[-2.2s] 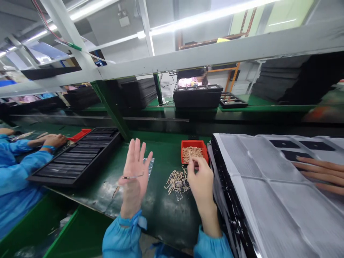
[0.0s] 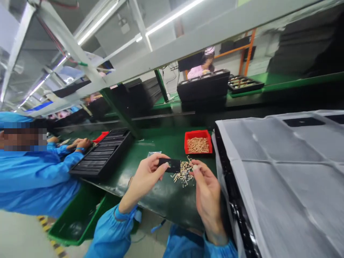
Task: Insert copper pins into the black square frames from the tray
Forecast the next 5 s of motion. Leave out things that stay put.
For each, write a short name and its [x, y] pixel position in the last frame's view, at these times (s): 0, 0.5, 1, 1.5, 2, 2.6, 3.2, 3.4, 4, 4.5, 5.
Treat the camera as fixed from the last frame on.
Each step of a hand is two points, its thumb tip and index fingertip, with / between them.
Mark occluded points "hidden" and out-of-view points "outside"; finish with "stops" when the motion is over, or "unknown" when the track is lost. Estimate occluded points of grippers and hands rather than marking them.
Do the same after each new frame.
black plastic frame: [169, 166] [174, 176] [175, 178] [175, 179] [173, 183] [173, 179] [178, 185] [178, 187] [177, 189] [175, 196] [178, 198]
left hand: [171, 164]/[170, 161] [174, 177]/[175, 174] [176, 178]/[178, 175] [176, 179]/[179, 175] [171, 177]/[175, 181] [165, 169]/[169, 175] [173, 173]/[169, 184] [173, 174]/[169, 185] [169, 175]/[174, 186] [163, 182]/[169, 193] [166, 184]/[173, 195]
right hand: [194, 166]/[193, 166] [179, 172]/[180, 177] [179, 172]/[181, 176] [181, 173]/[182, 177] [180, 180]/[180, 183] [187, 177]/[190, 169] [189, 181]/[186, 188] [191, 183]/[187, 191] [190, 186]/[188, 194] [187, 192]/[185, 199] [192, 197]/[190, 203]

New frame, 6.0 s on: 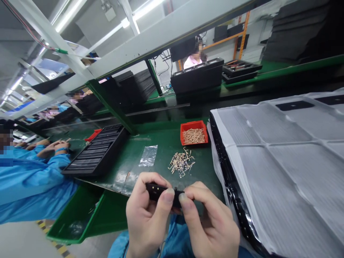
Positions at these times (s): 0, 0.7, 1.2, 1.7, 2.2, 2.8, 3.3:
black plastic frame: [164, 194] [172, 193] [166, 190] [176, 184] [173, 181] [177, 183] [182, 189]
left hand: [168, 186]/[165, 187] [158, 175]/[170, 187] [160, 178]/[168, 192] [169, 184]/[175, 189] [170, 177]/[173, 184] [170, 180]/[176, 185] [170, 188]/[181, 193]
right hand: [184, 199]/[180, 206] [187, 190]/[186, 199] [184, 185]/[176, 186] [183, 181]/[181, 190] [182, 181]/[175, 185] [186, 182]/[179, 190] [190, 187]/[183, 196]

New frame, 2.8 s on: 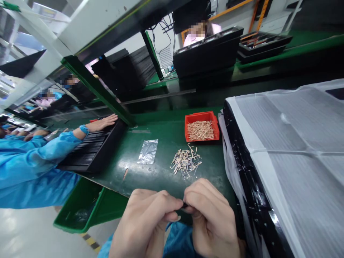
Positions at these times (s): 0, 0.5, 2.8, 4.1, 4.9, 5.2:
black plastic frame: [183, 206] [191, 215] [185, 234] [181, 230] [186, 224] [186, 225]
left hand: [174, 205]/[182, 210] [174, 213]/[189, 223] outside outside/[190, 239] [198, 255]/[191, 230] [197, 254]/[189, 230]
right hand: [194, 201]/[185, 215] [201, 210]/[192, 227] [208, 237]/[202, 253] [214, 217]/[203, 233] [207, 206]/[199, 225] [205, 210]/[195, 228]

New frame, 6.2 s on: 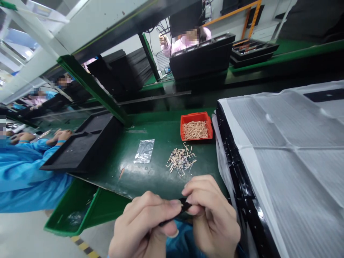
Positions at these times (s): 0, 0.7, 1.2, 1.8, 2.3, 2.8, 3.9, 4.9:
black plastic frame: [180, 209] [187, 213] [194, 223] [188, 208] [187, 220] [182, 215] [188, 207] [191, 210]
left hand: [184, 225]/[181, 211] [197, 230]/[190, 215] [204, 252]/[193, 225] [184, 208]/[190, 209] [193, 249]/[184, 233] [189, 234]/[181, 223] [180, 203]/[192, 209] [184, 207]/[192, 211]
right hand: [192, 197]/[188, 210] [204, 199]/[196, 218] [219, 216]/[203, 224] [206, 199]/[198, 206] [215, 233]/[203, 227] [200, 203]/[190, 228] [205, 204]/[194, 213] [203, 202]/[197, 216]

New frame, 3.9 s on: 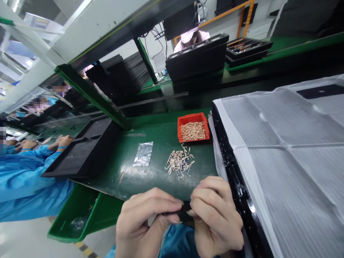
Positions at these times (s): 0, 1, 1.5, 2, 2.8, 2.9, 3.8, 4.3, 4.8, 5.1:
black plastic frame: [183, 210] [186, 213] [177, 204] [172, 218] [186, 219] [188, 216] [176, 199] [178, 187] [176, 181] [175, 187]
left hand: [175, 207]/[186, 212] [180, 210]/[187, 214] [173, 208]/[179, 210] outside/[170, 241] [192, 242]/[191, 226] [196, 239]/[193, 222] [175, 209]/[177, 200] [178, 192]/[182, 187] [174, 192]/[175, 182] [167, 201]/[169, 194]
right hand: [200, 206]/[189, 216] [198, 204]/[192, 219] [190, 200]/[186, 205] [191, 222]/[186, 224] [205, 219]/[203, 225] [208, 217]/[206, 223] [192, 191]/[186, 199] [193, 177]/[188, 191] [187, 182]/[186, 178] [184, 189]/[185, 178]

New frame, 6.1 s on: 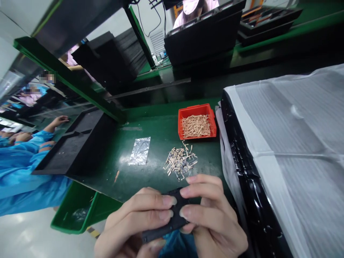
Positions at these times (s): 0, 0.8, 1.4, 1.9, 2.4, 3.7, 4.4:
black plastic frame: [172, 213] [167, 214] [175, 214] [171, 216] [171, 217] [169, 210] [162, 203]
left hand: [162, 235]/[168, 219] [163, 235]/[166, 220] [174, 238]/[178, 216] [173, 233]/[177, 216] [166, 249]/[166, 236] [172, 216]/[178, 212] [160, 209]/[165, 209]
right hand: [191, 202]/[183, 219] [184, 206]/[184, 225] [192, 204]/[194, 224] [195, 198]/[193, 226] [186, 210]/[187, 213] [189, 199]/[186, 217] [180, 197]/[174, 210]

